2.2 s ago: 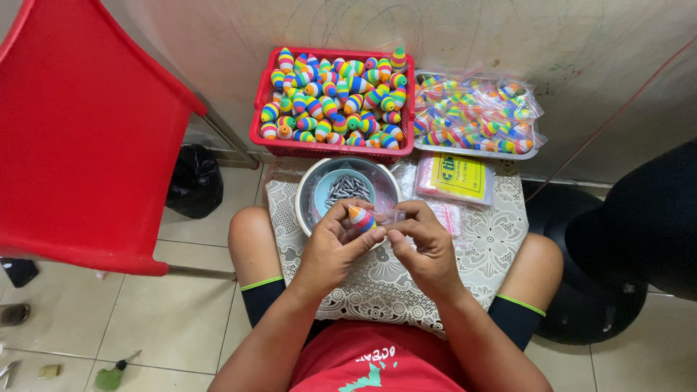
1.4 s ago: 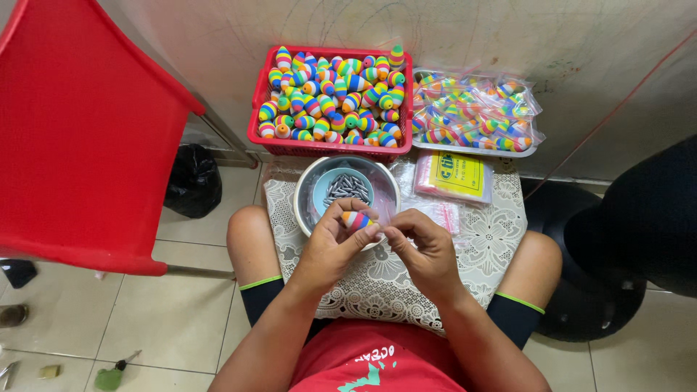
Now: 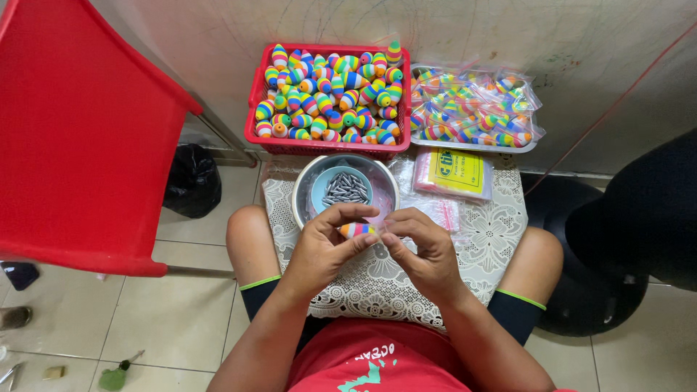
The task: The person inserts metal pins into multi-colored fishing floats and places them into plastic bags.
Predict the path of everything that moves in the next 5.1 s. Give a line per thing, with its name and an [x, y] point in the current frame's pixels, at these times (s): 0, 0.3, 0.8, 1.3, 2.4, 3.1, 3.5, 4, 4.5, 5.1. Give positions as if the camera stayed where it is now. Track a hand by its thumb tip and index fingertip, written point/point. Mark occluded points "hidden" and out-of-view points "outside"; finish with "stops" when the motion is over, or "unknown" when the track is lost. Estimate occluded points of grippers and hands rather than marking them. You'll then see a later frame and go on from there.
rainbow-striped fishing float: [357, 231] [359, 231] [352, 225] [365, 238] [372, 242] [377, 238] [377, 238] [363, 234] [356, 236] [356, 242]
left hand: [377, 238]/[373, 211] [385, 243]/[376, 210] [364, 219]/[357, 216] [367, 217]/[369, 218] [375, 221]/[375, 220] [381, 225]/[378, 220] [384, 226]/[381, 222] [381, 221]/[379, 218] [382, 222]/[378, 221] [385, 233]/[379, 232]
right hand: [384, 234]/[379, 235] [383, 226]/[374, 223] [384, 229]/[381, 226] [384, 231]/[384, 227] [383, 232]/[384, 230] [390, 228]/[392, 224] [392, 226]/[394, 226] [388, 228]/[387, 224] [383, 230]/[383, 225] [388, 239]/[389, 241]

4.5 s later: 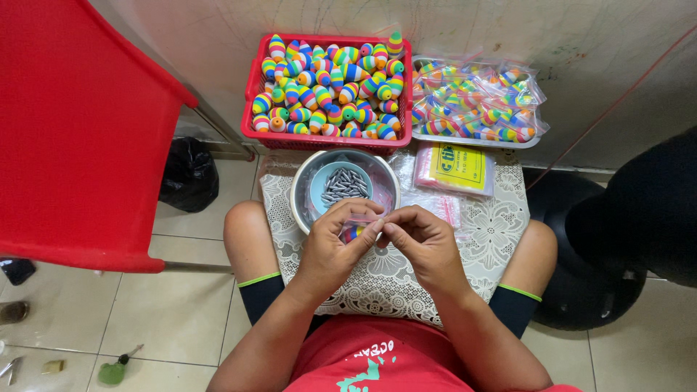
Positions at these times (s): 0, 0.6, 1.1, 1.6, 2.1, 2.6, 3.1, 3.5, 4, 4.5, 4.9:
rainbow-striped fishing float: [356, 234] [356, 241] [364, 236] [364, 239] [361, 212] [391, 223] [399, 235] [412, 255] [410, 230] [425, 101] hidden
small clear zip bag: [360, 229] [361, 233] [367, 233] [367, 235] [364, 219] [394, 222] [412, 234] [417, 253] [426, 227] [430, 97] hidden
left hand: [382, 220]/[378, 219] [385, 232]/[379, 231] [373, 226]/[368, 230] [363, 221]/[357, 225] [380, 227]/[377, 225] [408, 242]/[388, 208] [387, 230]/[397, 216] [403, 240]/[420, 248] [391, 230]/[418, 245] [402, 247]/[423, 261] [409, 251]/[427, 264]
right hand: [384, 228]/[383, 222] [388, 237]/[389, 239] [391, 239]/[390, 240] [395, 238]/[394, 241] [410, 231]/[384, 225] [408, 212]/[395, 206] [434, 229]/[428, 186] [424, 257]/[406, 230] [434, 231]/[419, 217] [427, 95]/[428, 98] [421, 113]/[430, 118]

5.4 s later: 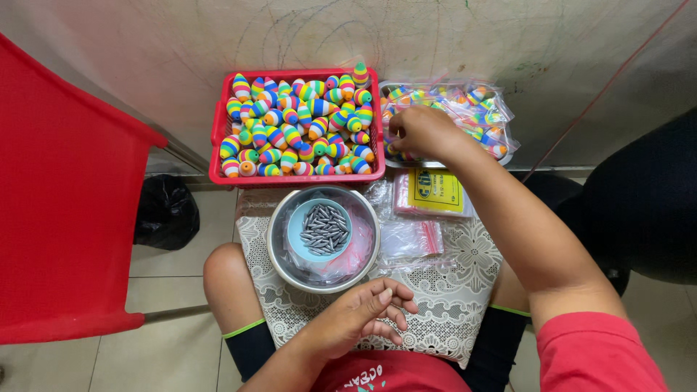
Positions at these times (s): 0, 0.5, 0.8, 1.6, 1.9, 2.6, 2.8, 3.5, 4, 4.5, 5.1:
rainbow-striped fishing float: hidden hidden hidden hidden hidden hidden hidden [308, 85] [314, 82] [326, 77] [344, 219]
left hand: [392, 295]/[411, 299] [392, 309]/[405, 305] [368, 316]/[382, 305] [280, 263]/[276, 261] [282, 262]/[286, 262] [307, 264]/[309, 259] [306, 260]/[308, 257] [300, 256]/[301, 249] [300, 256]/[301, 251] [301, 256]/[300, 251] [281, 253]/[278, 251]
right hand: [399, 146]/[399, 140] [396, 152]/[398, 142] [408, 150]/[414, 141] [415, 256]/[410, 249] [393, 269]/[389, 263] [330, 107]/[334, 110] [308, 85]/[310, 78] [300, 93]/[305, 83] [308, 89]/[301, 82] [322, 83]/[313, 79] [350, 230]/[350, 213]

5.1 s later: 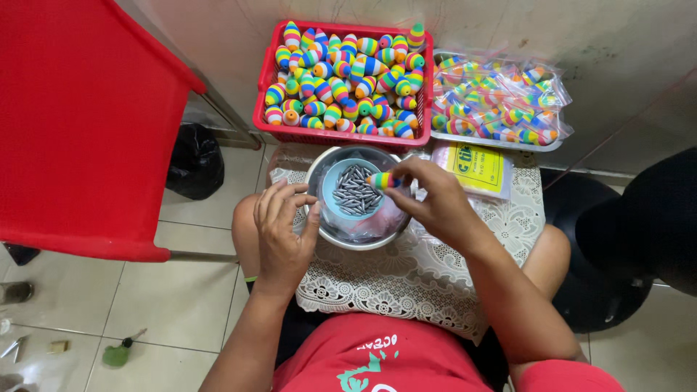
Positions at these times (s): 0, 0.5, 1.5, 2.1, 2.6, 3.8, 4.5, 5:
rainbow-striped fishing float: [382, 181] [336, 196] stops
small clear zip bag: hidden hidden hidden hidden [371, 230] [372, 209] [364, 203] [369, 211]
left hand: [317, 205]/[313, 203] [335, 218]/[330, 219] [386, 261]/[369, 238] [385, 256]/[359, 238] [385, 253]/[366, 230] [362, 216]/[359, 208] [339, 203]/[335, 195] [371, 214]/[354, 179]
right hand: [388, 192]/[390, 175] [383, 237]/[393, 223] [383, 251]/[381, 225] [387, 245]/[380, 228] [382, 250]/[376, 230] [387, 206]/[383, 201] [389, 191]/[385, 195] [386, 193]/[396, 214]

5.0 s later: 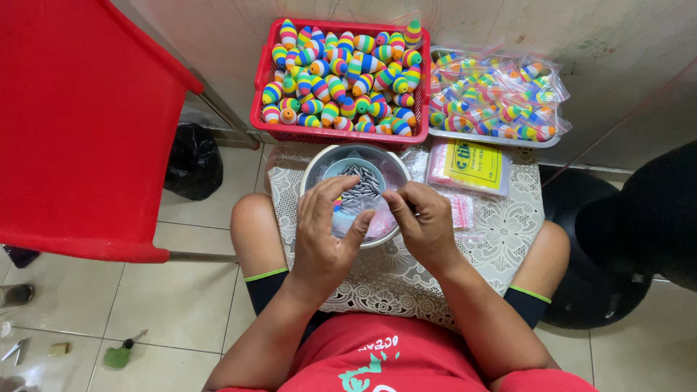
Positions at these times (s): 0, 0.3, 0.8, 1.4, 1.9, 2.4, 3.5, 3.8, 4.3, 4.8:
small clear zip bag: [368, 209] [381, 214] [384, 208] [386, 213] [380, 207] [375, 224] [374, 228] [371, 225] [303, 210] [303, 209]
left hand: [370, 212]/[354, 177] [395, 223]/[394, 199] [383, 213]/[382, 196] [371, 216]/[370, 212] [346, 201]/[351, 209] [385, 233]/[383, 204] [390, 233]/[385, 209] [385, 226]/[380, 210] [292, 189]/[307, 178] [292, 193]/[308, 181]
right hand: [386, 191]/[396, 213] [398, 188]/[396, 221] [397, 218]/[406, 194] [408, 217]/[407, 214] [411, 214]/[407, 208] [385, 239]/[375, 221] [378, 245]/[370, 231] [382, 236]/[376, 224] [354, 201]/[353, 189] [336, 208]/[338, 190]

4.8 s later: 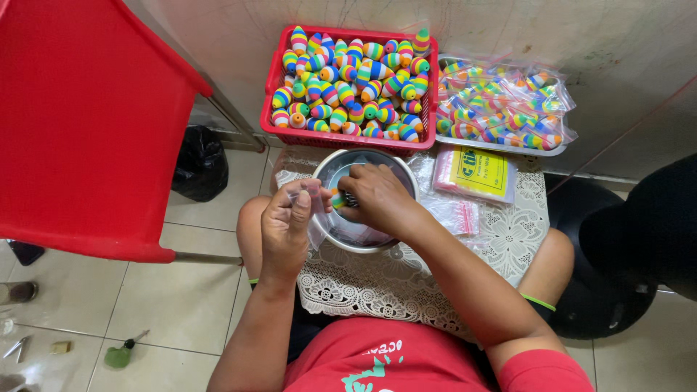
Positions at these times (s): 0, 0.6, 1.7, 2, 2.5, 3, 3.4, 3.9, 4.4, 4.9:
rainbow-striped fishing float: [339, 199] [391, 174] [386, 202] [379, 206] [377, 198] [370, 204] [358, 212] [364, 218] [373, 225] [374, 225]
small clear zip bag: [313, 211] [329, 199] [365, 205] [371, 207] [375, 198] [372, 202] [368, 208] [370, 213] [383, 217] [384, 219]
left hand: [302, 194]/[317, 183] [339, 201]/[334, 180] [384, 216]/[374, 182] [387, 219]/[377, 184] [378, 222]/[333, 166] [377, 214]/[370, 195] [374, 211]/[367, 203] [382, 215]/[376, 192] [390, 211]/[389, 214] [381, 207]/[381, 207]
right hand: [342, 210]/[345, 193] [391, 190]/[383, 164] [392, 207]/[383, 188] [382, 212]/[382, 196] [393, 205]/[387, 205] [395, 208]/[384, 197] [389, 213]/[377, 204] [390, 215]/[390, 223] [392, 218]/[396, 201] [398, 217]/[399, 211]

